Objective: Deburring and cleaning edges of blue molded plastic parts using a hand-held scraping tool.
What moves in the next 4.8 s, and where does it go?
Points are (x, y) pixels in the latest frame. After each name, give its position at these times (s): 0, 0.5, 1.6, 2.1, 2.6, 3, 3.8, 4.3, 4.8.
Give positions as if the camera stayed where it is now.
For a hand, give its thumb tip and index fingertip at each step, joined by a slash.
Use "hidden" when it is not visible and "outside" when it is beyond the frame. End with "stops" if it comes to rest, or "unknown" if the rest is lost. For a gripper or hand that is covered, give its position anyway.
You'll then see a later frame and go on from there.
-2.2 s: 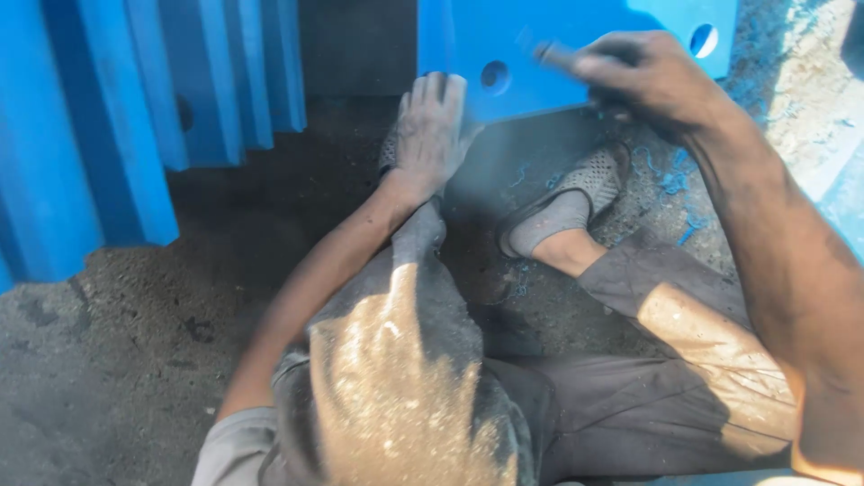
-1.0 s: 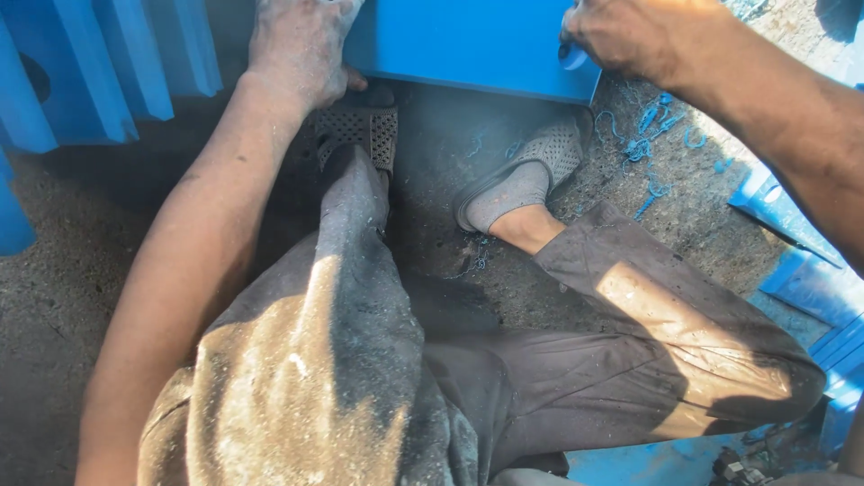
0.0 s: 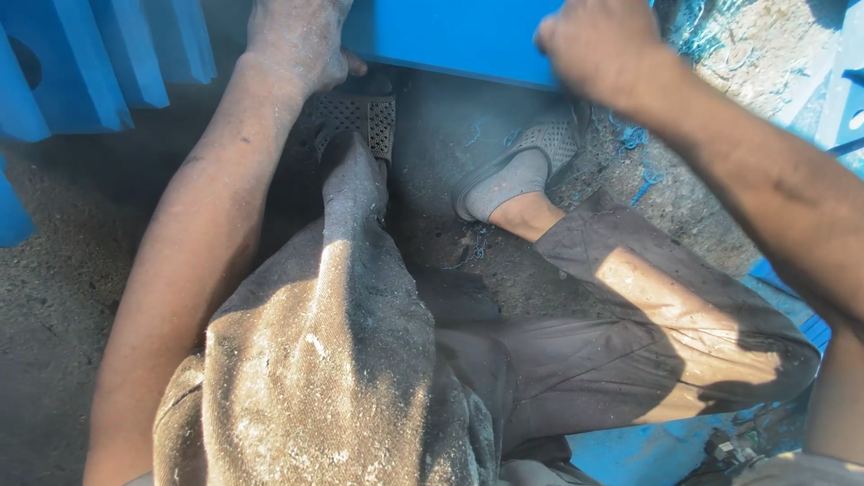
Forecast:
blue plastic plate with corner holes: (466, 32) (474, 26) outside outside outside (522, 12) outside outside outside
hand-held deburring tool: (602, 50) (607, 53) outside (564, 47) (605, 29) outside (600, 14) (601, 26) (492, 60)
left hand: (357, 67)/(344, 5) (353, 75)/outside (403, 111)/(405, 33) outside (416, 61)/outside (422, 48)/outside unknown
right hand: (565, 59)/(573, 65) (597, 76)/(623, 56) outside (556, 59)/(573, 31) (599, 56)/(596, 26) (599, 15)/(596, 10) (586, 81)/(598, 76) (576, 52)/(610, 38) (476, 81)/(496, 70)

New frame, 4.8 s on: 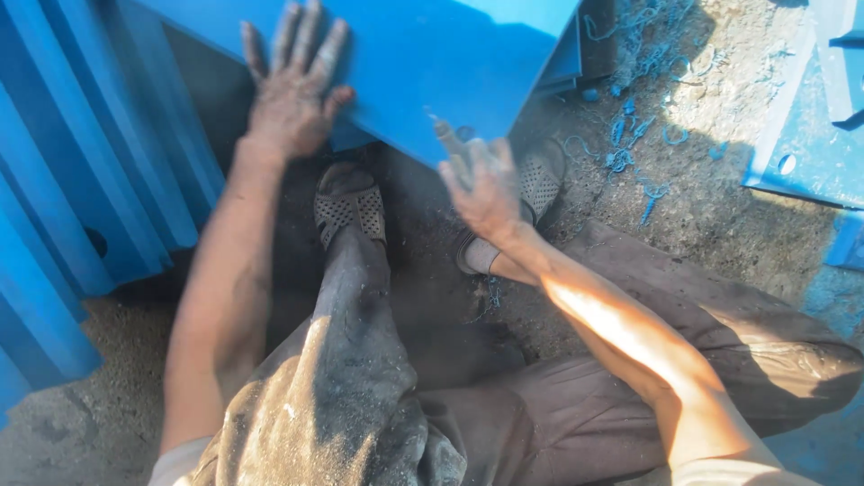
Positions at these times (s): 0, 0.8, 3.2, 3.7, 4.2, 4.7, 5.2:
blue plastic plate with corner holes: (412, 54) (399, 47) hidden (398, 124) (378, 113) (352, 99) (293, 78)
hand-held deburring tool: (454, 149) (537, 41) (478, 147) (437, 100) (513, 97) (429, 159) (190, 190)
left hand: (355, 91)/(341, 19) (416, 206)/(419, 135) unknown
right hand: (444, 167)/(459, 155) (527, 64)/(553, 36) (488, 147)/(480, 140) (432, 121)/(443, 108) (502, 129)/(521, 95) (421, 179)/(410, 149) (209, 197)/(191, 179)

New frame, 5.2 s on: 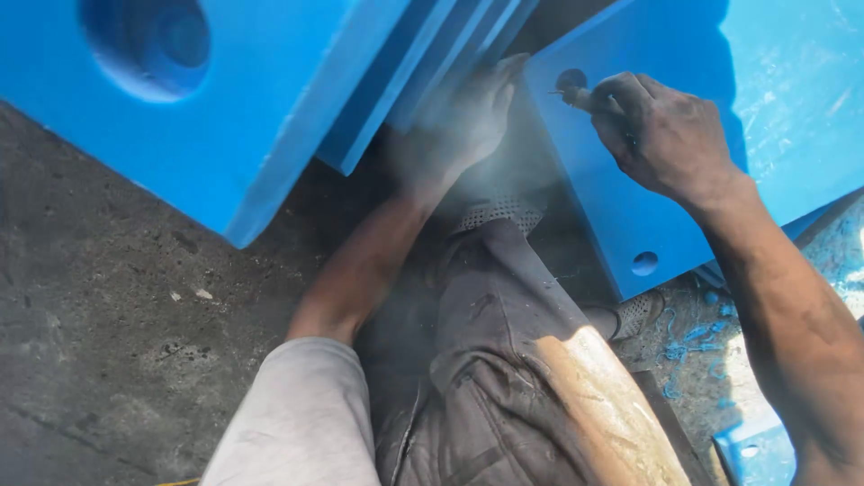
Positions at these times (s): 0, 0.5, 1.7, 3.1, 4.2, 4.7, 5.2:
blue plastic plate with corner holes: (736, 115) (727, 97) (685, 197) (723, 143) (738, 152) (741, 166) (744, 204)
hand-held deburring tool: (591, 100) (549, 58) (653, 259) hidden (603, 75) (600, 83) (636, 168)
left hand: (507, 85)/(517, 51) (484, 87)/(501, 49) (529, 99)/(540, 66) (589, 105)/(554, 124) (533, 74)/(537, 77) (540, 73)/(543, 79) (569, 92)/(556, 91)
right hand: (595, 119)/(607, 95) (554, 66)/(551, 54) (650, 259)/(651, 239) unknown

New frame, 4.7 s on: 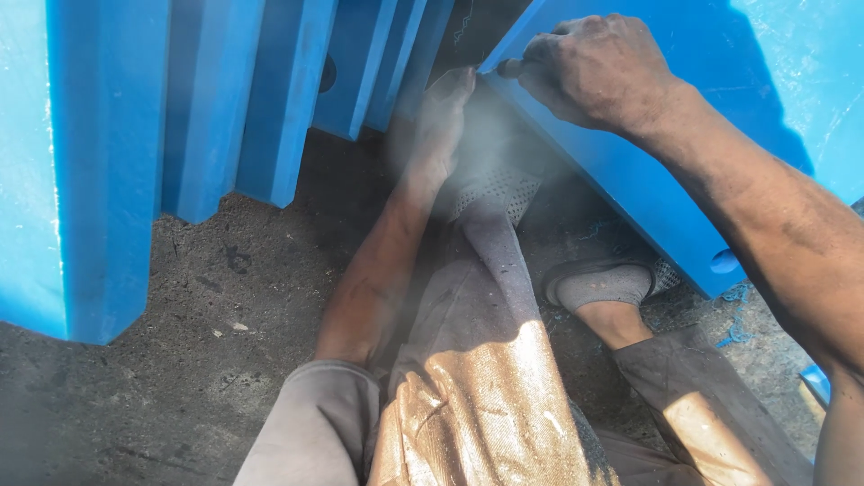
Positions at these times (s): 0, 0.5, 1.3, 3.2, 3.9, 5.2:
blue plastic plate with corner holes: (722, 94) (741, 135) (697, 155) (705, 143) (719, 195) (728, 191)
hand-held deburring tool: (521, 69) (594, 139) outside (778, 230) (643, 223) (552, 156)
left hand: (470, 70)/(481, 69) (504, 79)/(497, 78) (525, 65)/(507, 76) (605, 35)/(591, 23) (527, 169)/(520, 142) (515, 145)/(529, 137)
right hand: (522, 68)/(524, 60) (595, 140)/(602, 132) (855, 367)/outside (754, 228)/(774, 229) (640, 242)/(653, 207) (566, 160)/(564, 148)

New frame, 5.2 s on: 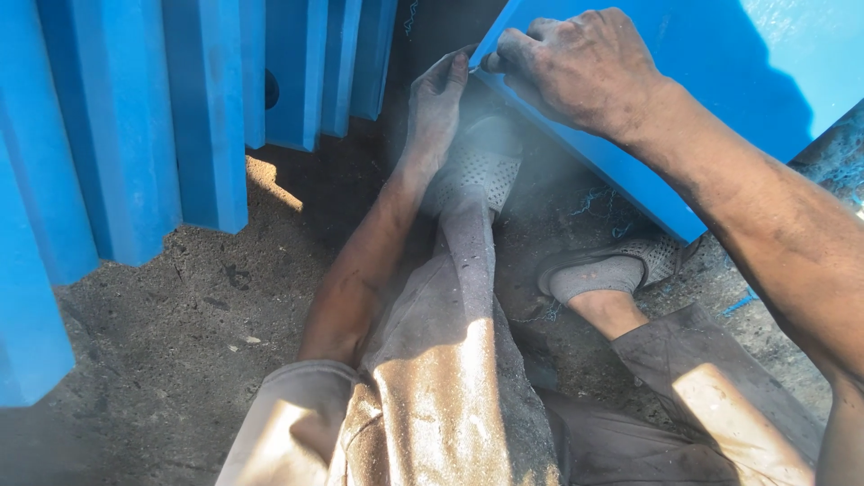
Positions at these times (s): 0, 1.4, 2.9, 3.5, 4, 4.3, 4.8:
blue plastic plate with corner holes: (695, 74) (683, 103) (683, 103) (742, 26) outside (753, 6) (724, 12)
hand-held deburring tool: (499, 62) (734, 205) (781, 205) (690, 210) (689, 203) (837, 178) (704, 210)
left hand: (466, 61)/(483, 53) (580, 154)/(558, 149) (335, 234)/(330, 238) (544, 75)/(485, 9) (531, 39)/(486, 21) (548, 23)/(498, 5) (525, 50)/(447, 21)
right hand: (514, 63)/(512, 52) (721, 225)/(752, 203) (738, 213)/(764, 208) (692, 224)/(716, 205) (687, 220)/(712, 199) (786, 179)/(798, 184) (663, 205)/(704, 215)

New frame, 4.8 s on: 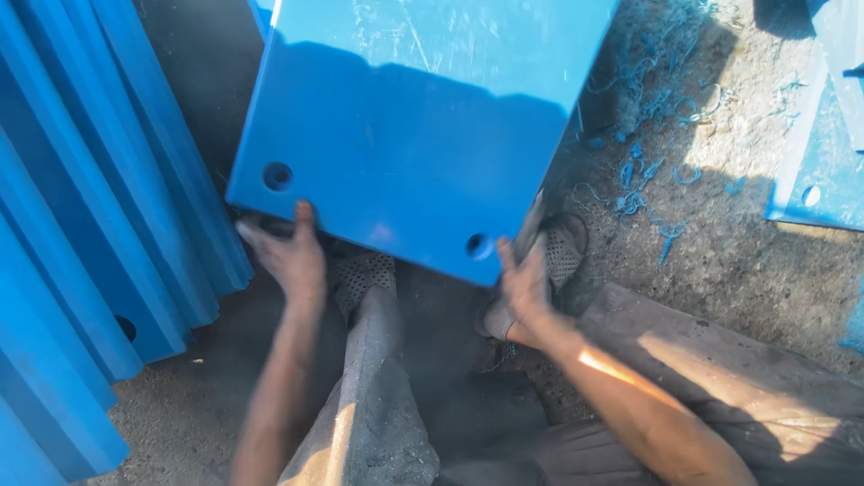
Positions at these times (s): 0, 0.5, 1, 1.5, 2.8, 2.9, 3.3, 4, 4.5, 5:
blue plastic plate with corner holes: (419, 115) (428, 148) (435, 156) (383, 156) (377, 183) (383, 178) (412, 161) (405, 197) stops
hand-held deburring tool: (531, 227) (603, 104) (579, 199) (321, 235) (436, 190) (486, 179) (714, 155) (669, 254) (633, 303) (598, 304)
left hand: (307, 204)/(248, 214) (330, 243)/(290, 230) (304, 233)/(279, 233) (269, 235)/(279, 226) (278, 207)/(264, 200) (268, 204)/(256, 199) (265, 197)/(251, 199) (417, 202)/(416, 194) (291, 386)/(267, 390) (368, 235)/(363, 212)
right hand: (494, 241)/(539, 228) (577, 137)/(603, 117) (570, 215)/(590, 193) (327, 246)/(312, 224) (438, 196)/(438, 177) (492, 190)/(481, 168) (684, 164)/(691, 148) (656, 278)/(679, 256) (620, 323)/(634, 296) (582, 326)/(594, 296)

